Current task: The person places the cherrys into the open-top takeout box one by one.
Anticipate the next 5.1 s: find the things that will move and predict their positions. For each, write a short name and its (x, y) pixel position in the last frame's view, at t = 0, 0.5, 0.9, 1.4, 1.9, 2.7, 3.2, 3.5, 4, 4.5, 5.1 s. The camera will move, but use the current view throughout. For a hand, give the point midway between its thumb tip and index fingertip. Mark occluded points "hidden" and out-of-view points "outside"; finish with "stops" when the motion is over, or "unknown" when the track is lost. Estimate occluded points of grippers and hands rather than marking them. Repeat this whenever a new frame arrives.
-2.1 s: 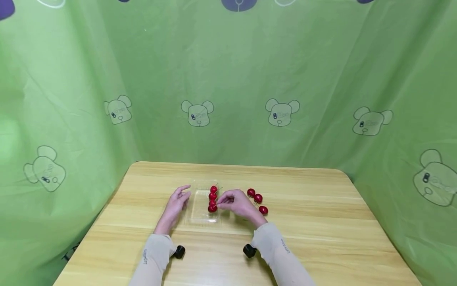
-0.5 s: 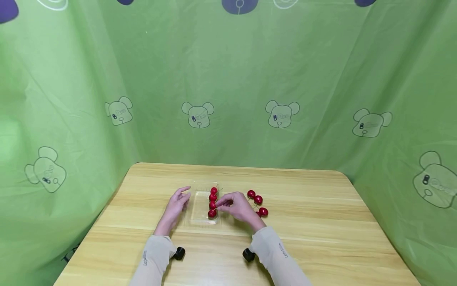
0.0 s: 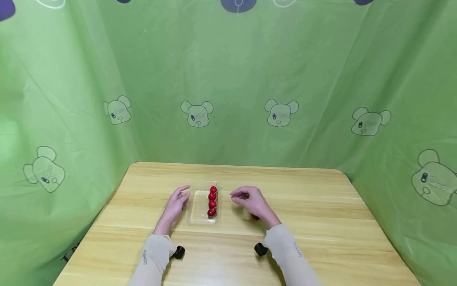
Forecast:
red cherry with stem: (263, 211) (263, 211) (263, 211) hidden hidden (261, 213) (261, 210) (256, 207) (249, 205) (244, 203) (242, 203)
right hand: (243, 197) (267, 198) (267, 200) (265, 202) (266, 204) (264, 198) (267, 194) (266, 192) (263, 192) (261, 191) (256, 189)

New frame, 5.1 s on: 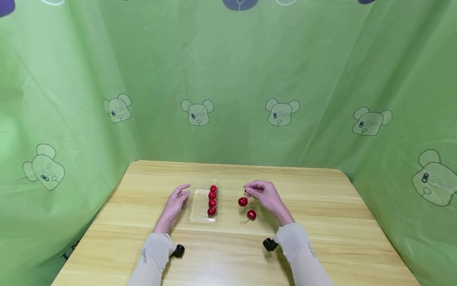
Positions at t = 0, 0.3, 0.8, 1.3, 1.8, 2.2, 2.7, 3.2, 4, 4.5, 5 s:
red cherry with stem: (243, 202) (239, 199) (232, 191) (221, 185) (211, 182) (209, 184) (209, 186) (209, 188) (208, 191) stops
right hand: (256, 188) (255, 186) (250, 179) (240, 175) (230, 173) (228, 175) (225, 176) (226, 178) (225, 181) (225, 181) (233, 178)

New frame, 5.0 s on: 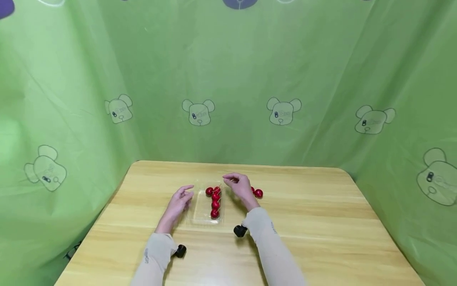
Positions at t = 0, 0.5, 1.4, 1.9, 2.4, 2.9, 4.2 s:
red cherry with stem: (258, 193) (258, 193) (258, 193) (259, 195) (258, 203) (261, 206) (258, 198)
right hand: (234, 178) (253, 183) (268, 200) (275, 202) (279, 202) (280, 200) (277, 193)

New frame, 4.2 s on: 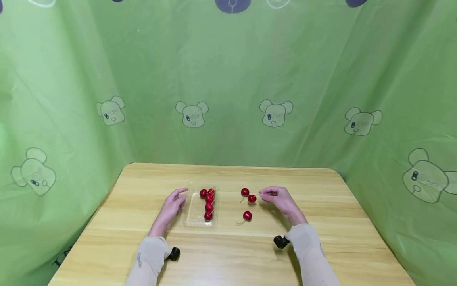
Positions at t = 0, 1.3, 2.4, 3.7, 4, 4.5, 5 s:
red cherry with stem: (252, 199) (239, 196) (222, 190) (206, 190) (204, 192) (203, 194) (202, 196)
right hand: (271, 194) (259, 190) (242, 183) (225, 184) (223, 186) stops

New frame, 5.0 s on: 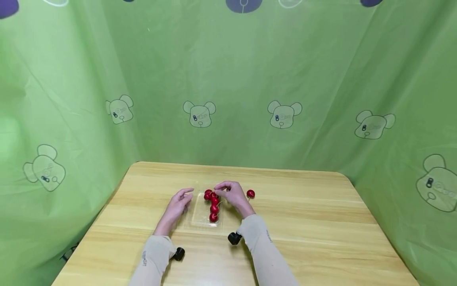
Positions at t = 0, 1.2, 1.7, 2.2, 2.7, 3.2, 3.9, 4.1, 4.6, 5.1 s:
right hand: (226, 189) (229, 185) (247, 186) (262, 194) (259, 198) (263, 201) (263, 198) (263, 197) (265, 188) (262, 198)

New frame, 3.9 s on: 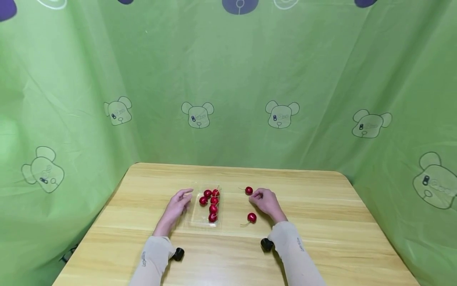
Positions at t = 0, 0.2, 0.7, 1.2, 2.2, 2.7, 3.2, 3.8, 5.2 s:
red cherry with stem: (248, 191) (247, 192) (247, 192) (244, 196) (245, 195) (245, 192) (244, 191) (241, 189) (228, 190)
right hand: (261, 198) (262, 197) (264, 188) (261, 197) (261, 196) (261, 193) (260, 191) (259, 188) (246, 188)

